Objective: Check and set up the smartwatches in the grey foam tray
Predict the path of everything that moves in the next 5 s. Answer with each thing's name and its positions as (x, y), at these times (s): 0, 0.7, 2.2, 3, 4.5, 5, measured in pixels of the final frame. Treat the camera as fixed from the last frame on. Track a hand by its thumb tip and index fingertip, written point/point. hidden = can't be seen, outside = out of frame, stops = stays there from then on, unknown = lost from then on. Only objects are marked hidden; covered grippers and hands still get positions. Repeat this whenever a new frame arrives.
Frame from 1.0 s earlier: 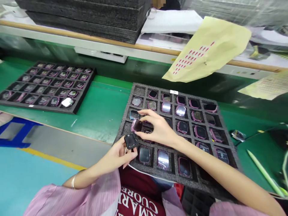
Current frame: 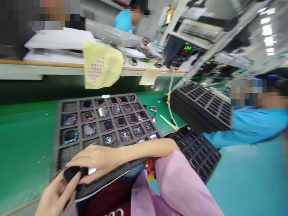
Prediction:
black charging dock with white cable: hidden hidden hidden hidden (43, 200) (68, 167)
purple smartwatch: (72, 174) (75, 166) (71, 147) stops
purple smartwatch: hidden hidden (66, 180) (73, 183) (68, 171) hidden
right hand: (78, 178)/(68, 166) (73, 176)/(61, 165) (67, 185)/(58, 179) (76, 191)/(64, 176) (74, 174)/(65, 163) (91, 164)/(87, 157)

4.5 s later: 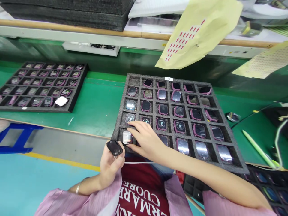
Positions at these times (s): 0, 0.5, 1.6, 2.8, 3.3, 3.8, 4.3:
black charging dock with white cable: (114, 148) (132, 136) hidden (144, 141) (151, 140) hidden hidden
purple smartwatch: hidden (145, 141) (139, 147) hidden hidden hidden hidden
purple smartwatch: (163, 140) hidden hidden (163, 144) (172, 144) (155, 144) (158, 147)
left hand: (122, 153)/(119, 149) (140, 149)/(137, 138) (143, 149)/(143, 146) (152, 149)/(150, 143) (160, 158)/(157, 144) (160, 147)/(159, 146) (164, 150)/(160, 151)
right hand: (131, 142)/(129, 131) (146, 144)/(144, 136) (138, 155)/(136, 140) (161, 150)/(162, 140) (166, 154)/(166, 137) (151, 150)/(152, 138) (154, 155)/(155, 141)

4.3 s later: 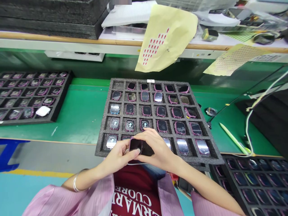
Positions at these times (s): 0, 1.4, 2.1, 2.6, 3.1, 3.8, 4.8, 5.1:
purple smartwatch: (136, 146) (138, 147) (137, 146) (137, 147) (136, 147) (137, 147) (139, 151) (148, 146)
left hand: (142, 149)/(140, 150) (142, 154)/(139, 153) (140, 150)/(138, 153) (141, 152)/(140, 153) (142, 151)/(142, 149) (142, 151)/(141, 152) (142, 159)/(141, 154) (137, 147)/(140, 142)
right hand: (134, 155)/(134, 141) (138, 154)/(136, 139) (138, 151)/(136, 138) (138, 153)/(136, 138) (138, 153)/(135, 140) (138, 153)/(136, 138) (142, 158)/(139, 142) (151, 152)/(148, 138)

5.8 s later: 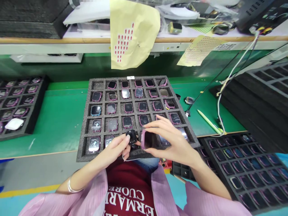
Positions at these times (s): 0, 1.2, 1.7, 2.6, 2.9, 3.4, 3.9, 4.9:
black charging dock with white cable: (131, 137) hidden hidden (135, 143) (144, 140) hidden hidden (142, 145)
purple smartwatch: (146, 139) (132, 143) (132, 144) (148, 140) (152, 141) stops
purple smartwatch: (163, 135) (163, 135) (163, 135) (164, 137) (165, 137) (146, 144) (145, 144) (151, 145)
left hand: (131, 137)/(136, 144) (138, 145)/(135, 148) (137, 146)/(136, 147) (142, 152)/(142, 145) (151, 148)/(150, 145) (154, 153)/(152, 144) (151, 146)/(150, 146) (154, 153)/(150, 149)
right hand: (145, 146)/(143, 132) (131, 151)/(130, 137) (132, 153)/(131, 138) (152, 146)/(149, 134) (166, 142)/(162, 132) (150, 151)/(147, 138) (144, 149)/(143, 138) (152, 153)/(152, 137)

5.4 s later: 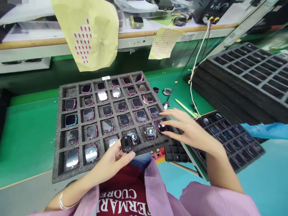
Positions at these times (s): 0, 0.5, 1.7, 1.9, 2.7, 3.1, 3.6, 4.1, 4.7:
purple smartwatch: (162, 126) (163, 126) (129, 145) (129, 144) (130, 143) (128, 146) (128, 150) (130, 147) (129, 145)
left hand: (134, 152)/(134, 146) (138, 154)/(138, 145) (134, 149)/(134, 148) (134, 149)/(134, 148) (132, 143)/(128, 150) (130, 149)/(131, 154) (130, 155)/(131, 157) (133, 150)/(136, 148) (134, 152)/(134, 148)
right hand: (162, 134)/(157, 125) (164, 131)/(160, 122) (126, 154)/(125, 139) (127, 153)/(126, 139) (126, 154)/(126, 138) (131, 150)/(124, 141) (132, 158)/(123, 143) (132, 164)/(122, 139) (128, 151)/(124, 138)

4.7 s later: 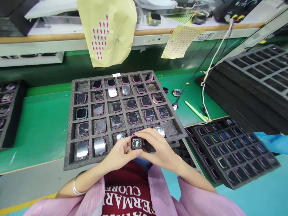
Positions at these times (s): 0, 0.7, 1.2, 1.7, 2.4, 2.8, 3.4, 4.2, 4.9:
grey foam tray of smartwatches: (124, 113) (124, 113) (124, 113) (124, 113) (126, 110) (127, 97) stops
black charging dock with white cable: hidden hidden (134, 139) (176, 131) hidden hidden hidden hidden hidden
purple smartwatch: (82, 149) (82, 149) (82, 149) (82, 149) (82, 149) (82, 149) (87, 121) (86, 113) (93, 117)
purple smartwatch: (100, 146) (100, 146) (100, 146) (100, 146) (100, 146) (100, 146) (104, 118) (111, 108) (115, 110)
purple smartwatch: (137, 143) (138, 144) (171, 129) (162, 103) stops
left hand: (144, 150)/(142, 146) (144, 151)/(143, 148) (141, 146)/(140, 134) (112, 170)/(94, 140) (85, 160)/(79, 159) (93, 136)/(86, 136) (93, 120)/(88, 117) (99, 112)/(98, 106) (105, 117)/(101, 108)
right hand: (137, 149)/(134, 136) (136, 150)/(135, 137) (174, 135)/(171, 121) (205, 128)/(192, 127) (166, 142)/(178, 129) (163, 117)/(171, 110) (101, 120)/(102, 116) (111, 103)/(106, 98) (114, 107)/(108, 101)

